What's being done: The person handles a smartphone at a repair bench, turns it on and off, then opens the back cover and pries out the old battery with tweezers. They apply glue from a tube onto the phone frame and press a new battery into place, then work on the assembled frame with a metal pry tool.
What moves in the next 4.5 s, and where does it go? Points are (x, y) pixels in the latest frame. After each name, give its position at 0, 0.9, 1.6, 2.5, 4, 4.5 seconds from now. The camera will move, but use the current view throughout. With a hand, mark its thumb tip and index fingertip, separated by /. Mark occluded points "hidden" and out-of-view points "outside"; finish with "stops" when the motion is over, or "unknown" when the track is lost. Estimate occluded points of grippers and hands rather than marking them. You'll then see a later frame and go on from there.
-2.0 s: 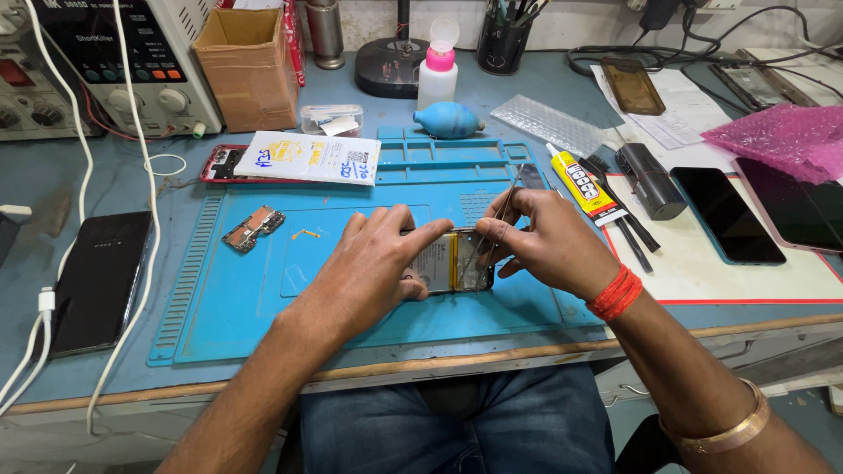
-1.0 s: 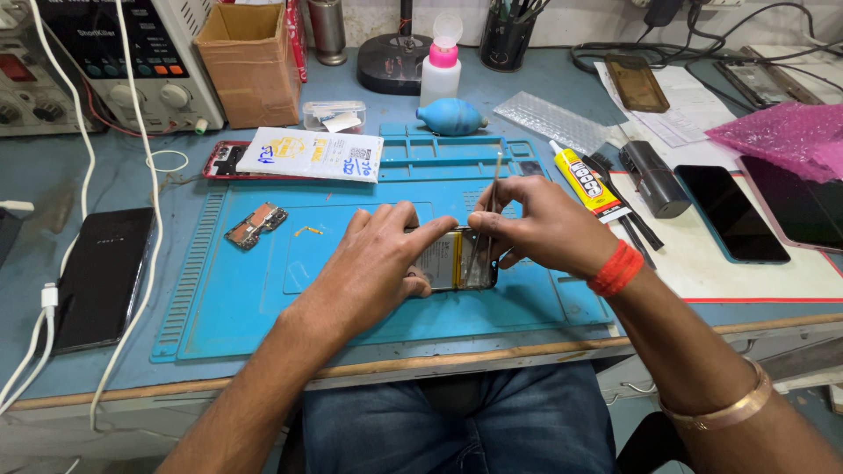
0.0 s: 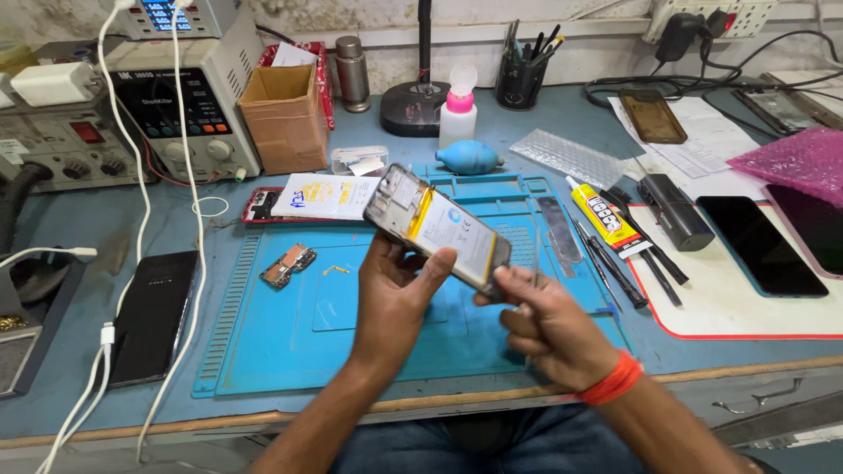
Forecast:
opened smartphone frame: (437, 230) (451, 283) (454, 257) (448, 282) (481, 315) (501, 325)
metal tweezers: hidden hidden hidden (571, 239) (576, 293) (576, 293)
yellow glue tube: (607, 219) (607, 219) (607, 219) (607, 219) (608, 210) (658, 193)
white glue tube cap: (572, 183) (572, 183) (572, 183) (572, 183) (567, 183) (571, 206)
black film sheet: hidden hidden (436, 299) (450, 315) (469, 326) (480, 313)
left hand: (445, 250)/(428, 222) (407, 363)/(364, 250) (377, 267)/(388, 261) (377, 275)/(417, 293) (440, 322)/(460, 278) (454, 298)/(470, 285)
right hand: (508, 274)/(493, 287) (532, 248)/(531, 269) (542, 233)/(513, 261) (524, 262)/(518, 268) (615, 235)/(636, 223) (698, 179)/(679, 183)

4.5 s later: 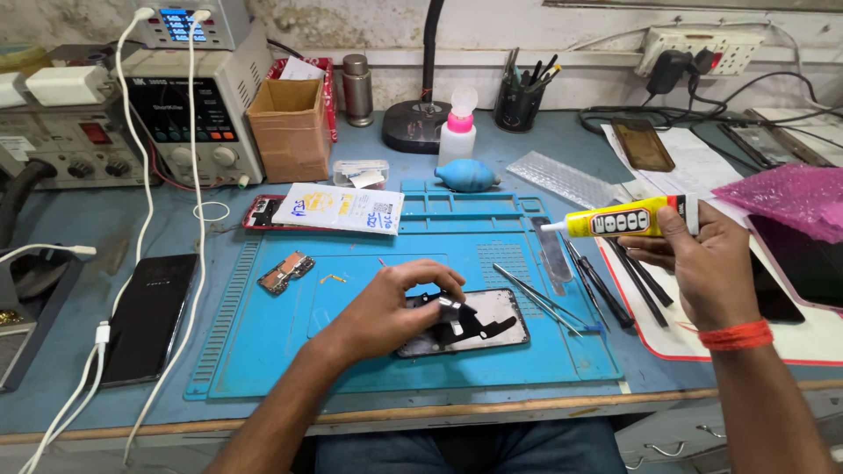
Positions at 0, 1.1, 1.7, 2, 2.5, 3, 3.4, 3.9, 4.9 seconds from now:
yellow glue tube: (630, 220) (563, 264) (562, 262) (564, 263) (560, 262) (561, 264) (543, 268) (515, 277) (531, 272)
white glue tube cap: (552, 228) (474, 287) (464, 278) (467, 277) (463, 279) hidden hidden hidden (373, 329)
black film sheet: (461, 320) (473, 350) stops
left hand: (439, 307)/(455, 296) (486, 295)/(478, 279) (471, 278)/(465, 284) (483, 284)/(470, 290) (478, 285)/(466, 274) (452, 275)/(452, 293) (382, 241)/(389, 270) (382, 246)/(389, 277) (401, 281)/(403, 272)
right hand: (664, 210)/(648, 212) (615, 247)/(589, 244) (605, 253)/(590, 245) (609, 250)/(591, 243) (606, 249)/(587, 242) (591, 260)/(583, 251) (564, 264)/(560, 253) (528, 273)/(525, 259) (543, 267)/(543, 250)

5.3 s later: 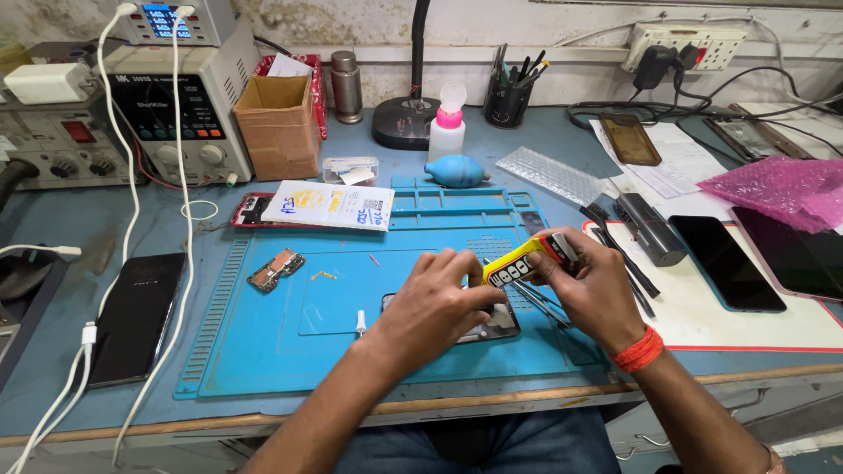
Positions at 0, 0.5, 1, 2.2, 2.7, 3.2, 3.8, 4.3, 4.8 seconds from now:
yellow glue tube: (524, 261) (518, 263) (502, 260) (540, 258) (527, 260) (548, 258) (558, 264) (567, 275) (576, 297)
black film sheet: (452, 328) (452, 317) (419, 320) (433, 322) stops
left hand: (484, 325)/(500, 298) (437, 322)/(438, 307) (385, 322)/(397, 310) (398, 321)/(406, 305) stops
right hand: (531, 256)/(532, 247) (533, 257)/(533, 244) (510, 255)/(512, 236) (553, 250)/(551, 235) (540, 253)/(541, 233) (561, 251)/(563, 237) (576, 254)/(579, 241) (584, 268)/(585, 249) (593, 289)/(593, 268)

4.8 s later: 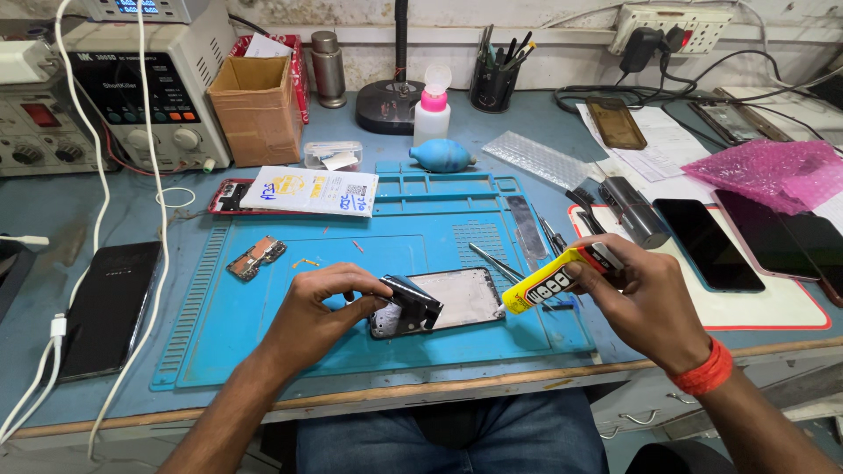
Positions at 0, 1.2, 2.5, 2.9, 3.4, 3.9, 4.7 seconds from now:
yellow glue tube: (556, 279) (474, 283) (524, 262) (494, 257) (533, 275) (530, 275) (555, 253)
black film sheet: (412, 304) (394, 300) (395, 297) (394, 298) (394, 297) (402, 298) (440, 298)
left hand: (379, 307)/(388, 293) (366, 293)/(368, 284) (365, 291)/(367, 282) (365, 292)/(367, 284) (366, 288)/(370, 280) (373, 289)/(377, 280) (441, 278)/(446, 271)
right hand: (572, 271)/(572, 250) (488, 272)/(488, 252) (536, 253)/(538, 233) (507, 247)/(510, 228) (548, 266)/(550, 245) (547, 269)/(548, 249) (573, 245)/(568, 235)

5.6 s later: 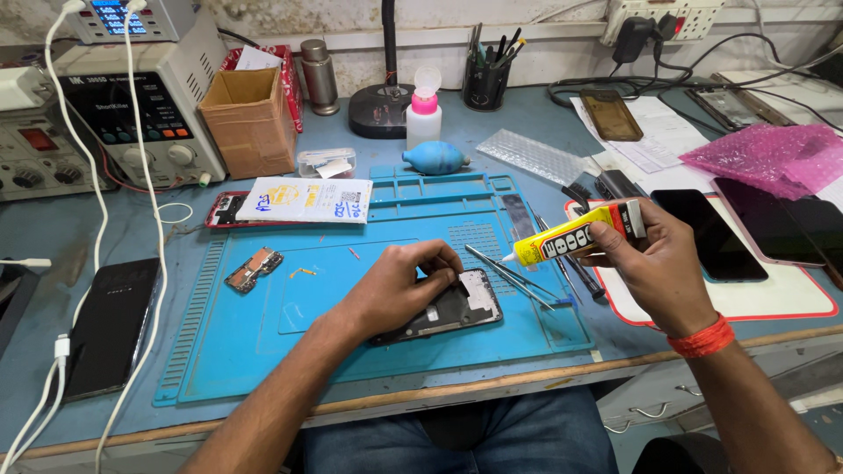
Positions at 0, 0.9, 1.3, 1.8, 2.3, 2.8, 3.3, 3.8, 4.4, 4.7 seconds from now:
yellow glue tube: (574, 237) (578, 236) (576, 233) (554, 220) (338, 226) (236, 195) (267, 198) (377, 257) (421, 287) (422, 288)
white glue tube cap: hidden hidden (343, 310) hidden hidden hidden hidden (491, 203) (498, 232) (500, 233)
left hand: (451, 275)/(457, 269) (451, 279)/(466, 254) (453, 305)/(465, 297) (445, 278)/(448, 260) (318, 222)/(356, 193) (218, 166)/(266, 147) (268, 181)/(306, 160) (400, 262)/(397, 274) (450, 301)/(432, 303) (451, 303)/(437, 303)
right hand: (597, 226)/(591, 214) (599, 224)/(593, 215) (600, 220)/(592, 211) (582, 215)/(567, 215) (408, 260)/(374, 269) (328, 324)/(352, 302) (338, 335)/(337, 331) (508, 200)/(496, 182) (514, 229)/(501, 208) (517, 230)/(503, 210)

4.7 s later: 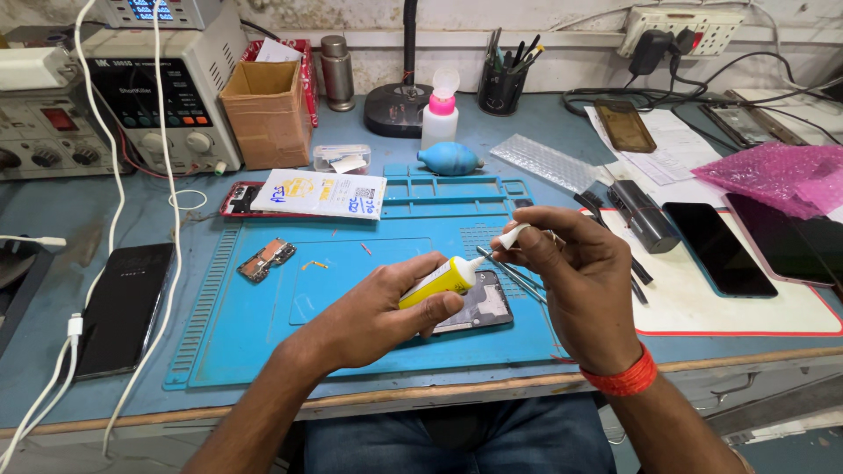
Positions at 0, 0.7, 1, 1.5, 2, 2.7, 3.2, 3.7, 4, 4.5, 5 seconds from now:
yellow glue tube: (433, 286) (435, 286) (435, 285) (437, 291) (439, 304) (438, 307) (422, 269) (412, 284) (403, 272) (399, 268) (396, 259)
white glue tube cap: (511, 237) (511, 238) (511, 240) (513, 249) (493, 288) (492, 299) (469, 250) (449, 271) (438, 255) (433, 251) (428, 240)
left hand: (462, 301)/(447, 301) (462, 301)/(445, 305) (462, 303)/(445, 307) (462, 303)/(445, 311) (467, 326)/(463, 301) (471, 337)/(460, 300) (444, 295)/(435, 255) (430, 318)/(409, 277) (423, 300)/(401, 264) (420, 295)/(396, 264) (415, 280)/(393, 253)
right hand: (528, 235)/(515, 215) (525, 238)/(515, 218) (523, 238)/(514, 218) (524, 253)/(514, 233) (492, 288)/(488, 284) (493, 311)/(482, 274) (499, 268)/(485, 266) (501, 331)/(468, 320) (471, 327)/(457, 283) (497, 307)/(483, 265) (491, 337)/(467, 299)

